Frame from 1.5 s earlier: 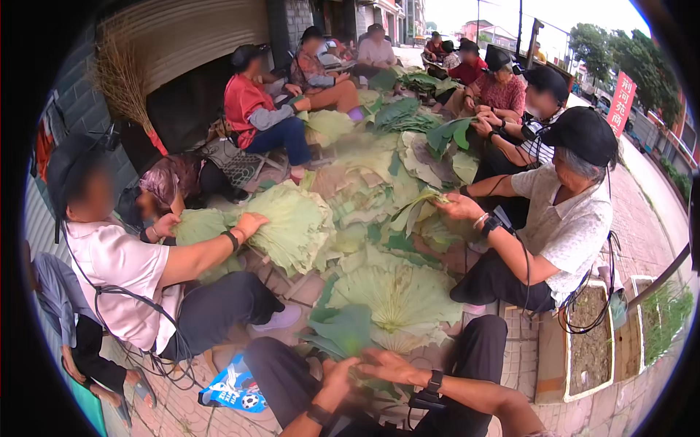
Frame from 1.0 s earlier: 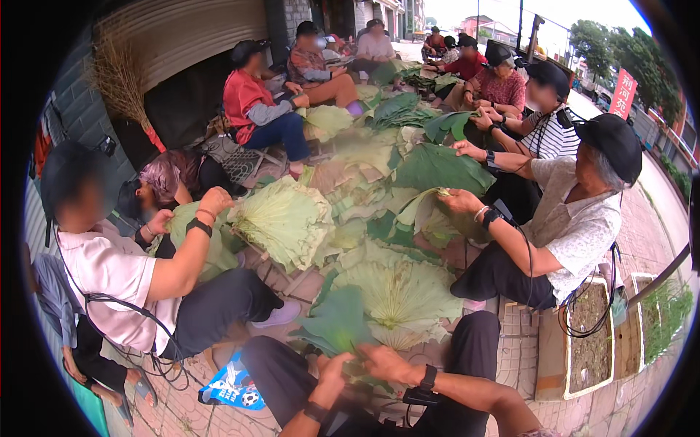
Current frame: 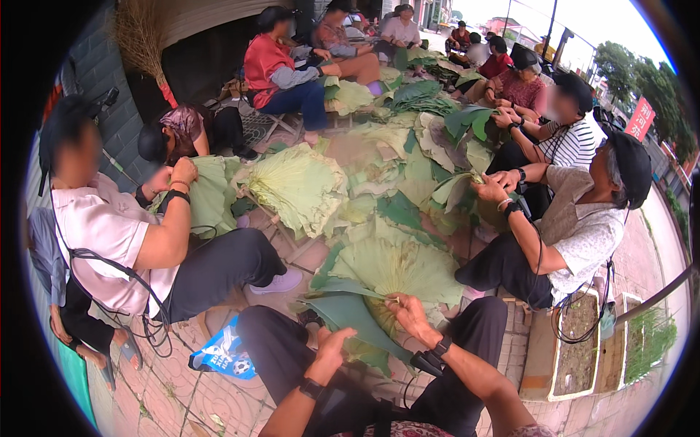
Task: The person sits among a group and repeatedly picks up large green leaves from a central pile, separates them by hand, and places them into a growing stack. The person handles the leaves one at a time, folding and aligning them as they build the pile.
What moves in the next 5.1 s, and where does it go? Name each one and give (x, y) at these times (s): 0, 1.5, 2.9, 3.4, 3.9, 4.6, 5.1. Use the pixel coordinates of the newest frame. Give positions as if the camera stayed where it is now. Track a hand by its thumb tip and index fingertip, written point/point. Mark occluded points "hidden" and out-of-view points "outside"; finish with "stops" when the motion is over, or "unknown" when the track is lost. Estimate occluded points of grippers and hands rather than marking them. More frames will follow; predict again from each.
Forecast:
bunch of green lotus leaves: (352, 321) (332, 317) (355, 304) (348, 311) (346, 312) stops
pale green lotus leaf: (350, 288) (397, 251) (408, 260) stops
yellow-green lotus leaf: hidden hidden hidden (357, 292) (370, 313) (376, 318) (375, 311)
left hand: (355, 331)/(349, 323) (330, 326)/(323, 320) (373, 327)/(371, 324) (370, 332)/(369, 324) (365, 332)/(363, 324) stops
right hand: (389, 305)/(387, 300) (411, 287)/(406, 289) (376, 332)/(381, 327) (380, 324)/(383, 324) (386, 313)/(386, 310) (386, 320)/(383, 320) (392, 313)/(387, 314)

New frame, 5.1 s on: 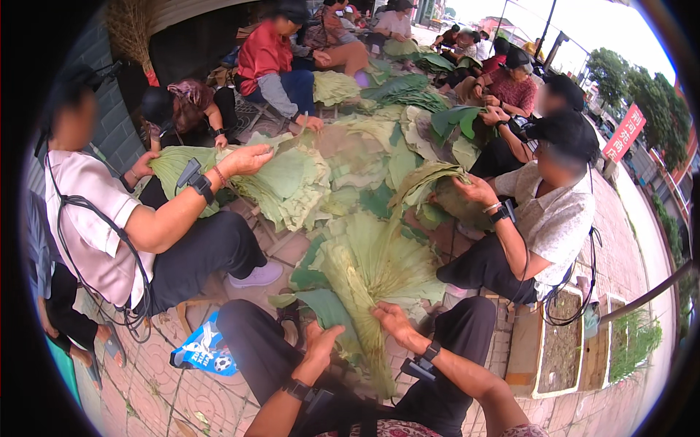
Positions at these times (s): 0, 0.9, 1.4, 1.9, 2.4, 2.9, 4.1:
bunch of green lotus leaves: (324, 308) (323, 309) (329, 308) (329, 310) (336, 317) (331, 319) (321, 314)
yellow-green lotus leaf: (357, 306) (353, 302) (373, 282) (386, 265) (386, 263) (372, 264) (382, 243)
left hand: (342, 328)/(340, 319) (341, 327)/(337, 318) (340, 325)/(336, 315) (340, 326)/(337, 318) (340, 326)/(337, 317) (330, 326)/(327, 318) (322, 321)/(316, 314)
right hand: (373, 308)/(368, 309) (364, 316)/(361, 314) (384, 297)/(378, 296) (410, 276)/(405, 275) (408, 281)/(403, 279) (407, 277)/(404, 277) (390, 281)/(383, 284)

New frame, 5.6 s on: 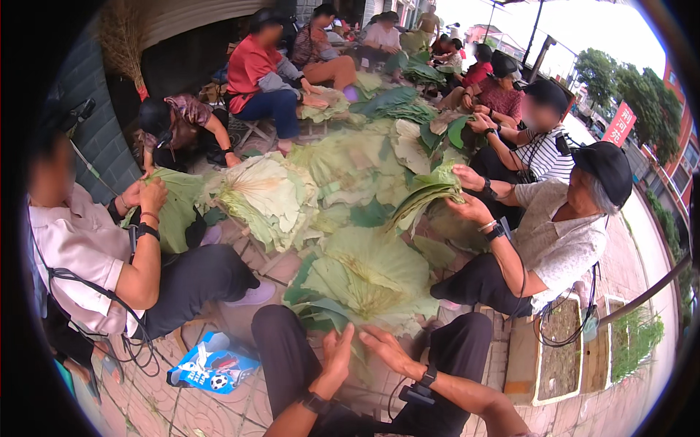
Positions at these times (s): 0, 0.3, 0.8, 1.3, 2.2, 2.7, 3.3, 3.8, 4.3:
bunch of green lotus leaves: (328, 317) (325, 317) (322, 314) (326, 318) (337, 325) (344, 322) (329, 334) (342, 350) (344, 349)
wrinkled pale lotus leaf: hidden (323, 295) (329, 292) (327, 299) (338, 292) (324, 283) (323, 288) (338, 306) (346, 301)
left hand: (349, 326)/(351, 324) (349, 329)/(349, 327) (351, 330)/(349, 326) (353, 325)/(348, 322) (329, 325)/(325, 322) (325, 324)/(322, 322) (328, 326)/(325, 322) (336, 334)/(333, 332) (346, 339)/(345, 337)
right hand: (363, 336)/(361, 328) (370, 331)/(365, 336) (370, 334)/(366, 338) (376, 331)/(368, 335) (344, 373)/(345, 350) (350, 364)/(350, 343) (364, 344)/(359, 340) stops

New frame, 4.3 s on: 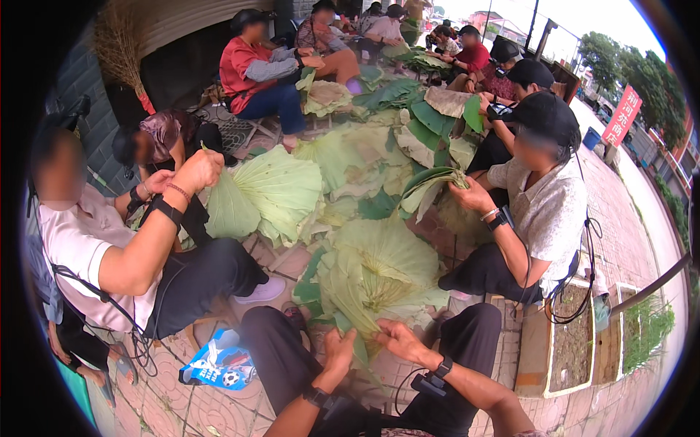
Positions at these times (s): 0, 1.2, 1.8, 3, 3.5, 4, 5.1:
bunch of green lotus leaves: (352, 341) (357, 345) (339, 337) (326, 323) (324, 321) (335, 331) hidden
wrinkled pale lotus leaf: (352, 293) (352, 294) (360, 301) (388, 291) (378, 234) (378, 266) (394, 256)
left hand: (354, 331)/(353, 329) (353, 323)/(353, 335) (331, 320)/(334, 328) (296, 314)/(300, 313) (296, 317)/(301, 317) (321, 325)/(322, 320) (356, 313)/(353, 314)
right hand: (376, 336)/(371, 331) (373, 334)/(367, 329) (380, 320)/(375, 321) (408, 300)/(405, 299) (409, 250)/(406, 247) (378, 309)/(373, 310) (383, 309)/(381, 304)

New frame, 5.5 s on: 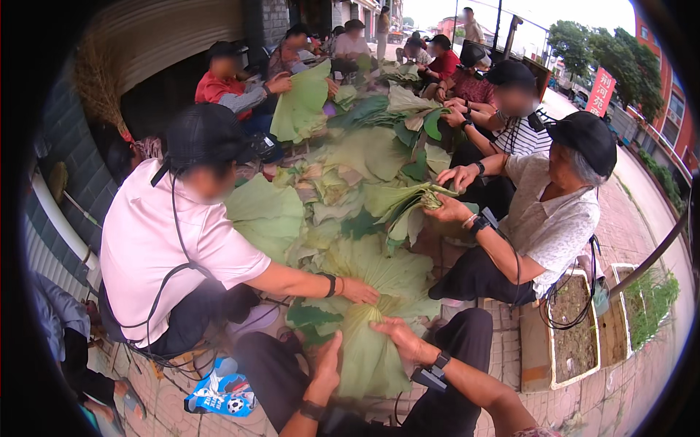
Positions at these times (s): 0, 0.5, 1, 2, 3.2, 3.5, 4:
smooth light green lotus leaf: (370, 352) (367, 352) (351, 365) (346, 284) (364, 287) (368, 286) (375, 285)
left hand: (340, 336)/(344, 337) (342, 346)/(340, 345) (324, 351)/(319, 347) (323, 357)/(323, 354) (344, 359)/(344, 358) (343, 359)/(344, 358) (348, 368)/(349, 366)
right hand: (373, 326)/(366, 329) (378, 317)/(376, 319) (373, 348)/(380, 352) (401, 267)/(398, 269) (385, 307)/(376, 322) (377, 307)/(388, 317) (385, 307)/(383, 320)

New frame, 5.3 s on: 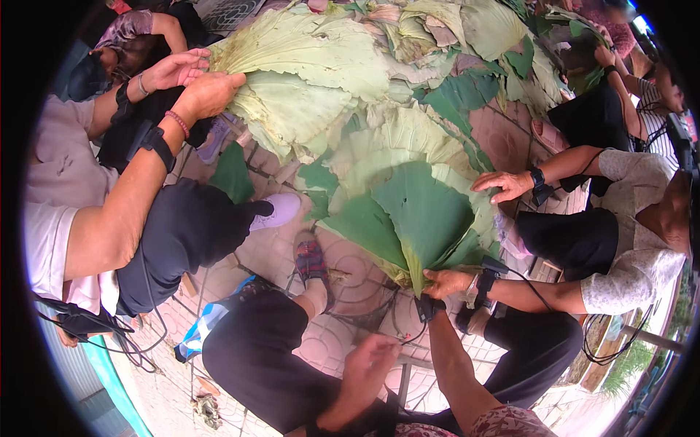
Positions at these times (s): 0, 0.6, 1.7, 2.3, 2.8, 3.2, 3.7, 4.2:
thick stack of lotus leaves: (410, 224) (391, 300) (413, 308) (405, 309) stops
small two-tone lotus leaf: hidden hidden hidden (408, 299) (504, 200) (448, 196) stops
dark green lotus leaf: hidden hidden hidden hidden (399, 325) (399, 325) (404, 307) (434, 340)
left hand: (397, 350)/(394, 346) (403, 342)/(401, 336) (386, 324)/(384, 316) (394, 325)/(391, 317) (394, 328)/(392, 322) (392, 333)/(390, 328) (399, 336)/(398, 332) (414, 346)/(403, 316)
right hand: (426, 269)/(417, 258) (446, 299)/(433, 291) (450, 315)/(460, 315) (432, 316)/(426, 311) (508, 229)/(516, 205) (433, 232)/(438, 216) (422, 309)/(429, 307) (443, 297)/(428, 285)

